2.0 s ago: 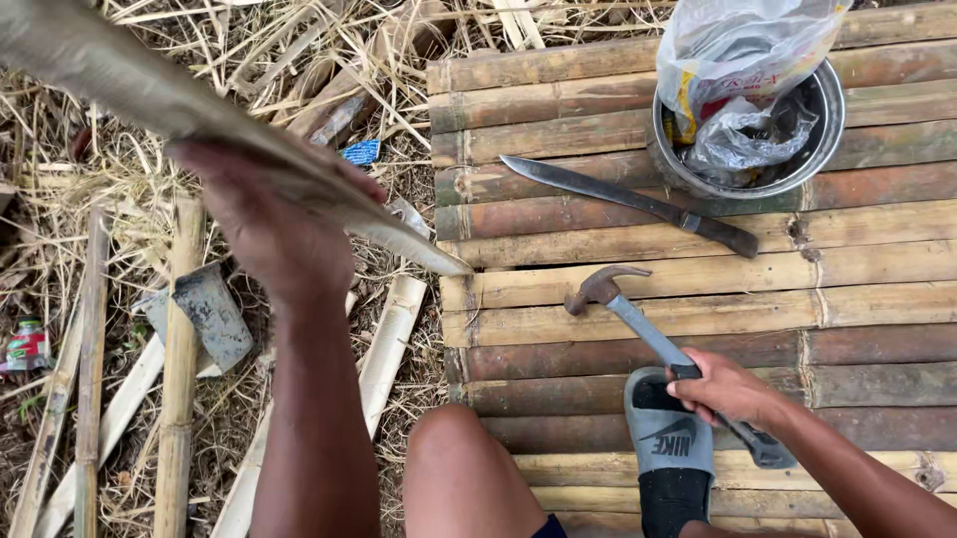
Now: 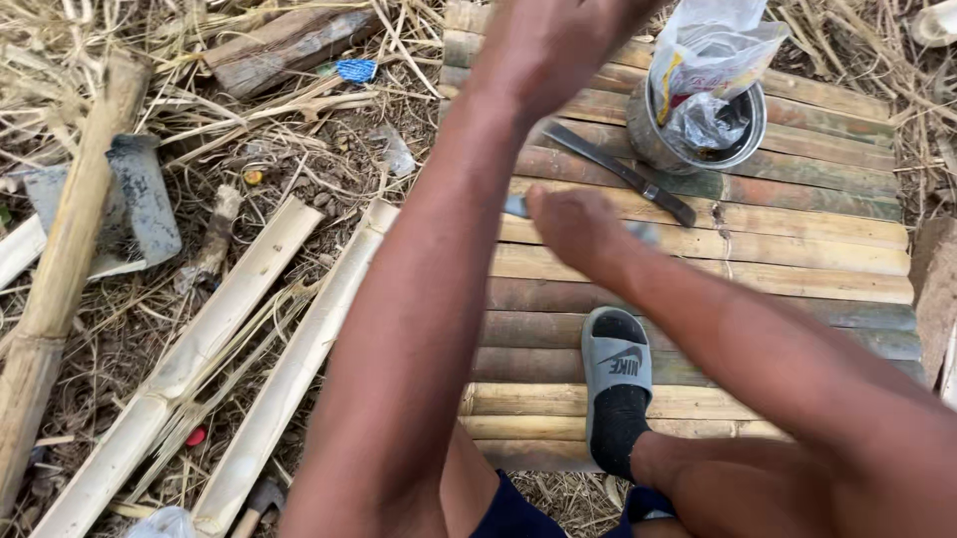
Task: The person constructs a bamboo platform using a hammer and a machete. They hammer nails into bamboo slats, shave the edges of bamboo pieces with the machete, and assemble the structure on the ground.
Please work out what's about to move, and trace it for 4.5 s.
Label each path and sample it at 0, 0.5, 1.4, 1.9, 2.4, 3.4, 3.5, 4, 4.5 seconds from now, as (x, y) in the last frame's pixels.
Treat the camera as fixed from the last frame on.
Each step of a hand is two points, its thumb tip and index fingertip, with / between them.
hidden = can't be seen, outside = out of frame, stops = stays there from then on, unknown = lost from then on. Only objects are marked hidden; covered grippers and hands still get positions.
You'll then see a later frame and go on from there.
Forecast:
claw hammer with gray handle: (546, 212) (542, 234) (579, 278) (589, 276) (563, 278) (542, 281) (542, 266) (542, 293) (587, 247)
long split bamboo slat, green outside and pale inside: hidden (691, 22) outside (489, 237) (424, 372) (458, 390) (460, 390) (469, 391) (468, 379)
right hand: (523, 230)/(518, 229) (554, 233)/(553, 232) (584, 306)/(590, 312) (589, 306)/(602, 315) (578, 303)/(582, 309) (557, 306)/(563, 312) (564, 301)/(570, 313) (554, 316)/(565, 326) (602, 286)/(594, 282)

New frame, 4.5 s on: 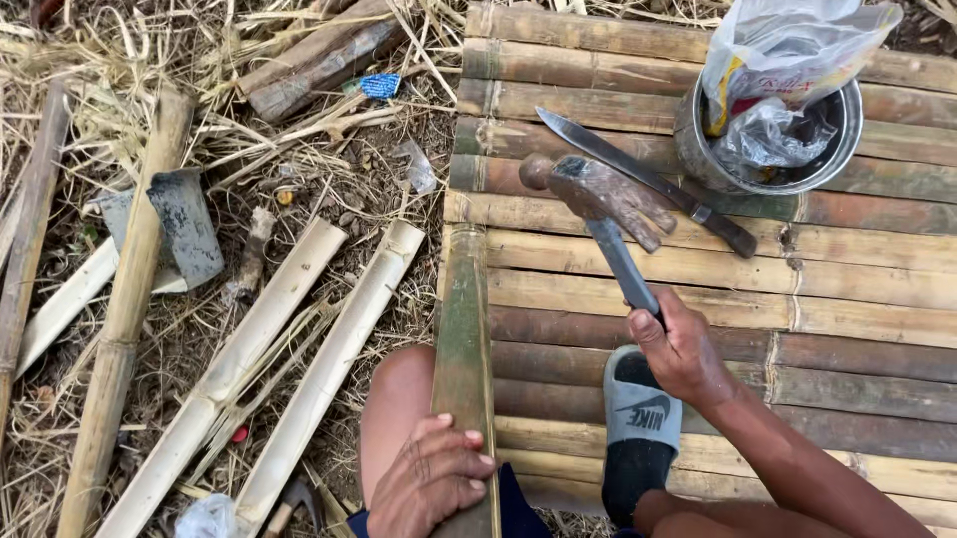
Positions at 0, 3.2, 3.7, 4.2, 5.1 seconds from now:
claw hammer with gray handle: (625, 266) (590, 298) (582, 306) (556, 294) (541, 296)
long split bamboo slat, green outside and pale inside: (464, 433) (441, 64) hidden hidden (467, 27)
left hand: (482, 481)/(482, 479) outside/(464, 20) unknown
right hand: (637, 318)/(633, 306) (605, 324)/(606, 315) (584, 314)/(599, 315) (581, 319)/(591, 316) (562, 327)/(576, 314)

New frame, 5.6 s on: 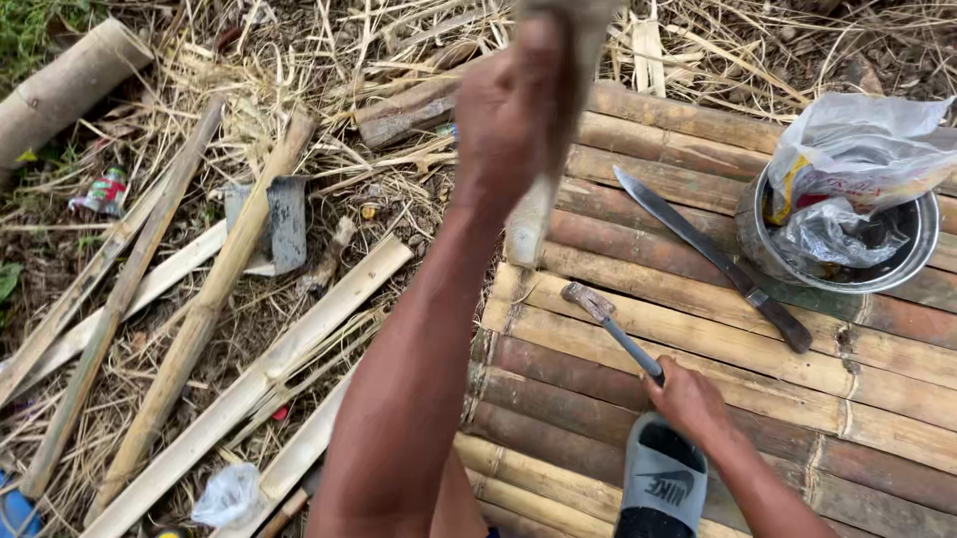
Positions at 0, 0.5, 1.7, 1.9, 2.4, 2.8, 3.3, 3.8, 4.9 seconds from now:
claw hammer with gray handle: (636, 351) (701, 371) (736, 399) (734, 411) (733, 402) (730, 400) (703, 382) (690, 349) (693, 330)
long split bamboo slat, green outside and pale inside: (556, 97) (186, 199) (424, 257) stops
small metal nail: hidden hidden hidden hidden hidden (786, 257) (542, 280) (579, 261) hidden
left hand: (509, 59)/(528, 116) (162, 233)/(242, 243) (935, 271)/(938, 270) (877, 262)/(867, 266) (881, 246)/(881, 246) (783, 238)/(778, 239) (539, 287)/(535, 283) (581, 264)/(578, 258) (541, 248)/(531, 243)
right hand: (645, 377)/(659, 372) (696, 412)/(716, 422) (742, 420)/(766, 406) (747, 434)/(765, 411) (752, 435)/(767, 411) (749, 429)/(759, 407) (704, 417)/(718, 423) (694, 383)/(706, 385) (695, 359)/(707, 361)

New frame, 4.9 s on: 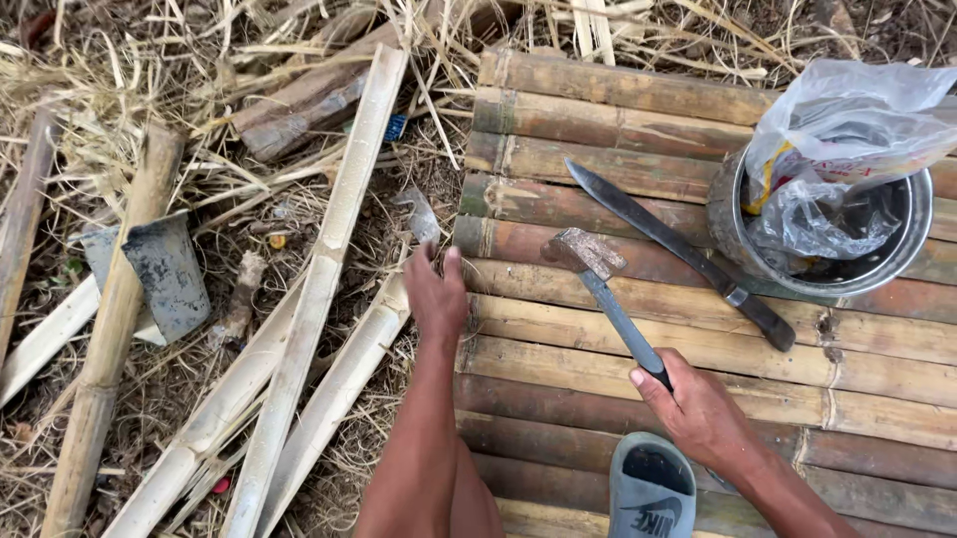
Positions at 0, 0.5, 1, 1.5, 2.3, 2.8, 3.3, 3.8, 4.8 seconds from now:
claw hammer with gray handle: (631, 335) (636, 338) (640, 334) (631, 324) (619, 309) (612, 324) (609, 330) (655, 281) (588, 340)
left hand: (461, 250)/(449, 244) (459, 244)/(458, 248) (459, 238)/(459, 251) (466, 232)/(471, 257) (468, 227)/(467, 253) (470, 224)/(466, 248) (467, 228)/(468, 255) (466, 224)/(466, 244) (458, 235)/(459, 255)
right hand: (635, 372)/(648, 365) (638, 376)/(655, 371) (645, 371)/(655, 368) (638, 368)/(650, 355) (625, 345)/(646, 344) (609, 365)/(633, 371) (617, 355)/(633, 368) (654, 345)/(670, 349) (599, 357)/(621, 367)

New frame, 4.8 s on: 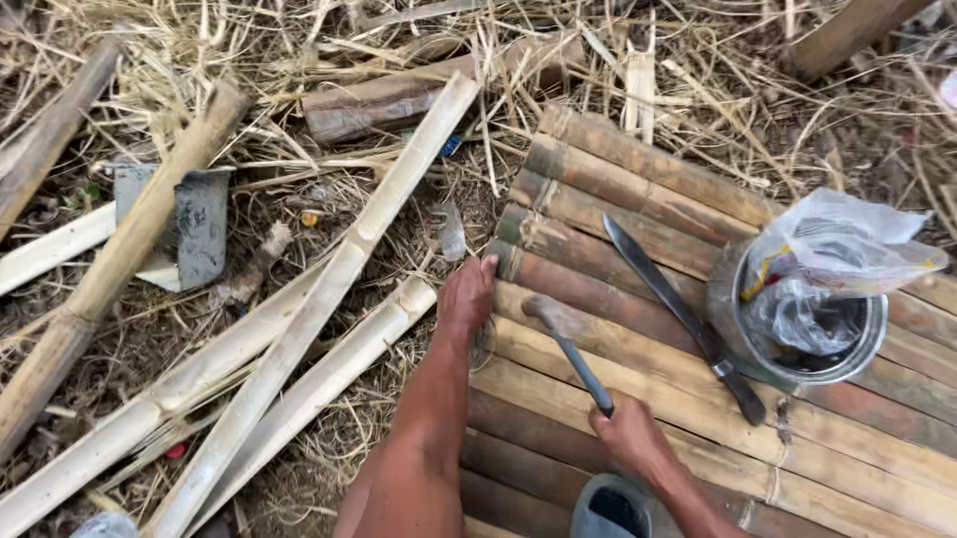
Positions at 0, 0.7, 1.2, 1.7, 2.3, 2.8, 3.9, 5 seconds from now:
claw hammer with gray handle: (585, 374) (582, 413) (588, 405) (579, 387) (619, 415) (607, 419) (619, 423) (607, 318)
small metal nail: hidden hidden hidden hidden hidden hidden (823, 252) (539, 251)
left hand: (489, 253)/(482, 272) (488, 241)/(484, 260) (485, 238)/(480, 260) (484, 238)/(480, 261) (489, 243)/(471, 257) (785, 316)/(799, 307) (815, 259)/(811, 254) (545, 256)/(543, 250)
right hand: (593, 391)/(609, 404) (592, 429)/(600, 423) (600, 440)/(612, 438) (605, 418)/(613, 413) (635, 442)/(645, 439) (625, 453)/(639, 439) (631, 449)/(643, 431) (615, 360)/(634, 358)

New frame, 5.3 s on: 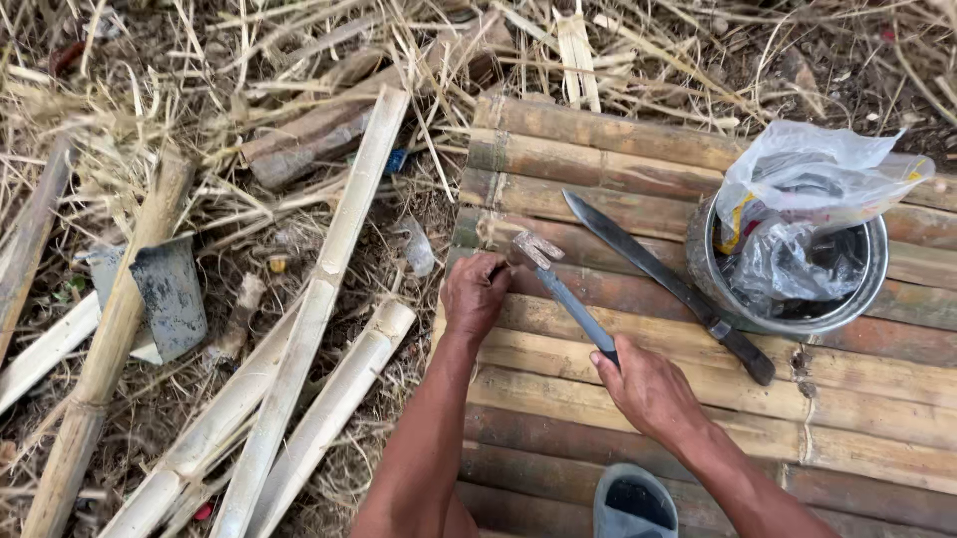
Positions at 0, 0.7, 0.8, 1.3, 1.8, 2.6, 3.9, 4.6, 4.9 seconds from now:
claw hammer with gray handle: (583, 317) (614, 326) (609, 323) (608, 314) (664, 358) (575, 324) (608, 368) (624, 381) (618, 369)
small metal nail: hidden hidden hidden hidden hidden hidden hidden (787, 241) (517, 229)
left hand: (509, 271)/(505, 264) (464, 266)/(463, 294) (465, 265)/(464, 293) (459, 265)/(461, 292) (460, 263)/(459, 294) (462, 271)/(460, 298) (772, 280)/(765, 272) (754, 243)/(752, 235) (515, 226)/(513, 219)
right hand: (600, 359)/(619, 357) (620, 369)/(635, 356) (615, 367)/(631, 352) (606, 367)/(626, 352) (618, 362)/(624, 358) (589, 355)/(608, 348) (620, 415)/(623, 403) (628, 406)/(637, 392) (631, 405)/(644, 396)

